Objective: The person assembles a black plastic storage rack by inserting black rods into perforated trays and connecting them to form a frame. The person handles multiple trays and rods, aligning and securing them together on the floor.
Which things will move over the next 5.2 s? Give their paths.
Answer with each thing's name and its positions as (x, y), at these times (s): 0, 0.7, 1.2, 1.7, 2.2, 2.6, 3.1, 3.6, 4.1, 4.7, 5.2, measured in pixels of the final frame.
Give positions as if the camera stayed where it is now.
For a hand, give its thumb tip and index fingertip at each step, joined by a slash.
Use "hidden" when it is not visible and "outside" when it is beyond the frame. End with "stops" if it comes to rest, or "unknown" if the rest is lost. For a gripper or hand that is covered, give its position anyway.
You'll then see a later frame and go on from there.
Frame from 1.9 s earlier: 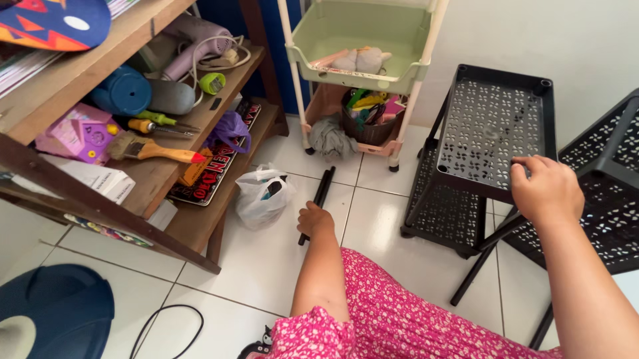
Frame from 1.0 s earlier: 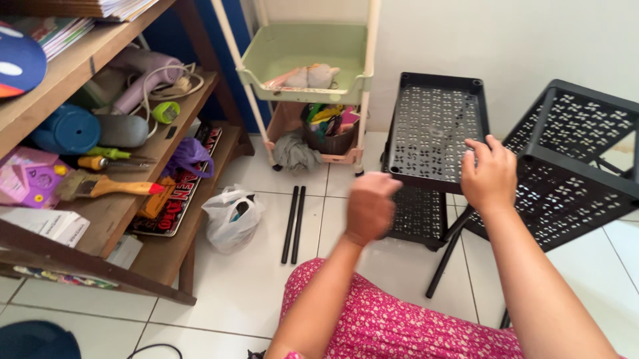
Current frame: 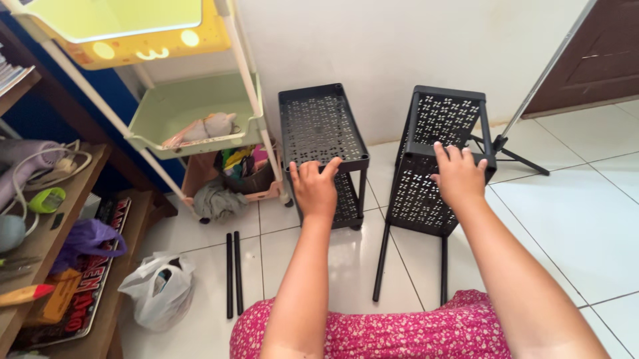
black two-tray rack section: (439, 160) (443, 158) (435, 152) (433, 168) (442, 175) (419, 164) (430, 166) stops
black rod: (381, 261) (381, 261) (360, 252) (347, 237) (379, 204) (420, 208) (455, 229) (441, 244) (437, 248) stops
black rod: (444, 271) (444, 271) (416, 272) (376, 270) (360, 185) (336, 226) (352, 203) (349, 212) stops
left hand: (334, 170)/(337, 159) (321, 155)/(326, 143) (371, 236)/(352, 228) (359, 224)/(354, 210) (400, 192)/(392, 171) (438, 191)/(422, 164) (475, 228)/(460, 199) (467, 219)/(462, 182) (469, 200)/(452, 209) (470, 200)/(468, 210) (472, 208)/(456, 209)
right hand: (433, 179)/(439, 144) (451, 174)/(444, 147) (455, 177)/(464, 146) (474, 198)/(502, 178) (464, 222)/(500, 218) (442, 231)/(480, 234) (448, 212)/(471, 189) (452, 207)/(455, 191) (466, 198)/(469, 180) (464, 203)/(467, 180) (464, 206)/(469, 180)

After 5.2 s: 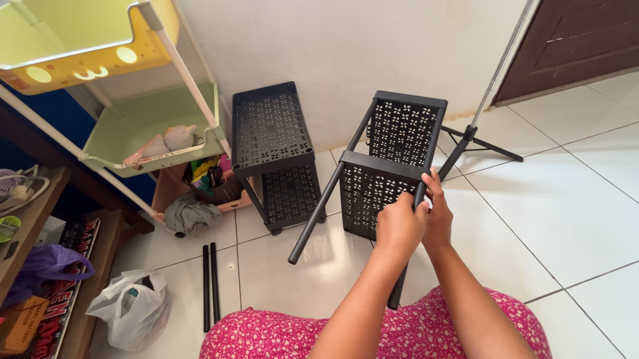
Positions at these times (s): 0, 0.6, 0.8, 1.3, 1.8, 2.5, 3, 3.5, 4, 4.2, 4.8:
black two-tray rack section: (390, 165) (389, 163) (390, 165) (390, 165) (389, 165) (391, 162) (395, 168) (388, 167) (373, 170) (371, 168) (380, 160)
black rod: (407, 244) (403, 245) (405, 245) (403, 245) (403, 245) (400, 247) (344, 194) (184, 224) (207, 280) (209, 280) (218, 280)
black rod: (316, 212) (313, 211) (314, 213) (314, 213) (312, 213) (315, 208) (316, 215) (327, 208) (333, 206) (332, 205) (327, 206)
left hand: (425, 204)/(413, 206) (423, 202)/(424, 218) (422, 214)/(412, 220) (420, 213)/(418, 218) (415, 209)/(426, 217) (415, 220)/(402, 222) (352, 205)/(337, 178) (205, 237)/(186, 221) (213, 282)/(212, 283) stops
right hand: (423, 202)/(424, 176) (413, 201)/(422, 177) (407, 202)/(423, 177) (403, 205)/(421, 179) (407, 203)/(422, 176) (411, 197)/(425, 174) (405, 201)/(410, 177) (405, 204)/(410, 177) (402, 202)/(408, 180) (401, 201)/(406, 177) (394, 193)/(399, 165)

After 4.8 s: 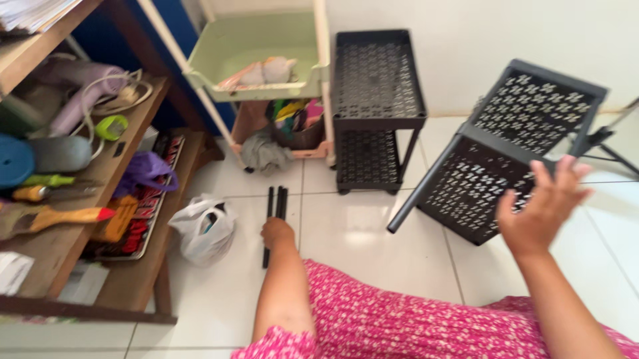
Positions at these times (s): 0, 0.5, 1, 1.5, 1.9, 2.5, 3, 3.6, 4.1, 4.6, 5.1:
black rod: (424, 183) (413, 186) (418, 192) (410, 202) (412, 198) (418, 190) (406, 199) (406, 199) (404, 201) stops
left hand: (277, 223)/(274, 225) (386, 162)/(387, 160) (461, 146)/(449, 123) (439, 154)/(435, 130) (434, 154)/(428, 141) (453, 152)/(433, 143) (439, 155)/(437, 135) (440, 153)/(439, 134) (431, 156)/(435, 135) stops
right hand: (513, 191)/(539, 162) (461, 163)/(488, 131) (479, 158)/(485, 141) (482, 157)/(484, 148) (482, 158)/(485, 148) (481, 161)/(488, 150) (483, 158)/(487, 147) (482, 157)/(487, 148) (480, 162)/(484, 148) stops

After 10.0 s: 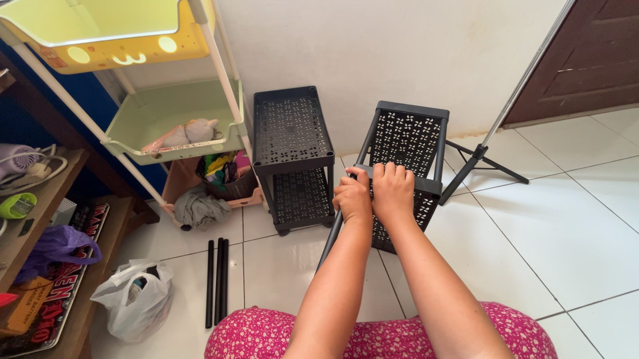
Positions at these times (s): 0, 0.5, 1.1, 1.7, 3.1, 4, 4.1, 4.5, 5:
black rod: (334, 231) (335, 231) (339, 228) (347, 224) (240, 247) (233, 282) (232, 283) (235, 276) (235, 276)
left hand: (346, 187)/(346, 170) (345, 187)/(346, 170) (362, 183)/(348, 173) (368, 181)/(357, 175) (248, 244)/(235, 228) (249, 257)/(243, 253) (248, 250)/(245, 241) (278, 218)/(284, 200) (355, 191)/(339, 175)
right hand: (384, 187)/(382, 174) (384, 188)/(382, 174) (386, 184)/(386, 175) (378, 194)/(388, 173) (375, 194)/(389, 168) (374, 195)/(388, 169) (374, 195)/(387, 171) (372, 200)/(384, 178) (378, 227)/(379, 202)

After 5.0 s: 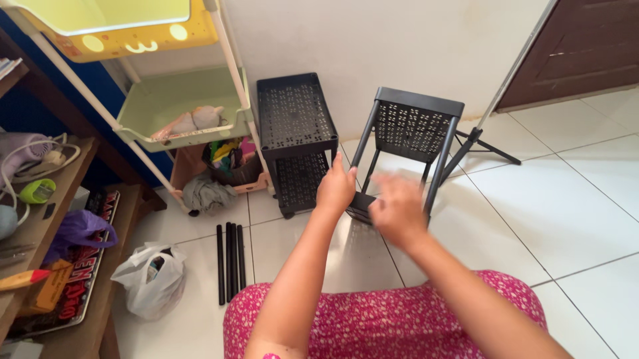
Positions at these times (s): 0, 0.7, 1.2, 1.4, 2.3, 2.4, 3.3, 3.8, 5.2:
black two-tray rack section: (407, 160) (402, 166) (391, 176) (387, 182) (382, 181) (381, 182) stops
left hand: (354, 170)/(338, 155) (352, 201)/(344, 189) (347, 235)/(340, 221) (345, 242)/(339, 231) (337, 230)/(324, 223) (347, 223)/(337, 213) (426, 216)/(415, 209) (428, 218)/(416, 210) (422, 213)/(409, 207)
right hand: (378, 202)/(378, 178) (432, 194)/(432, 183) (416, 226)/(418, 217) (412, 221)/(415, 215) (420, 221)/(408, 219) (418, 220)/(406, 217) (406, 226)/(403, 221) (399, 228)/(401, 218) (404, 228)/(398, 220)

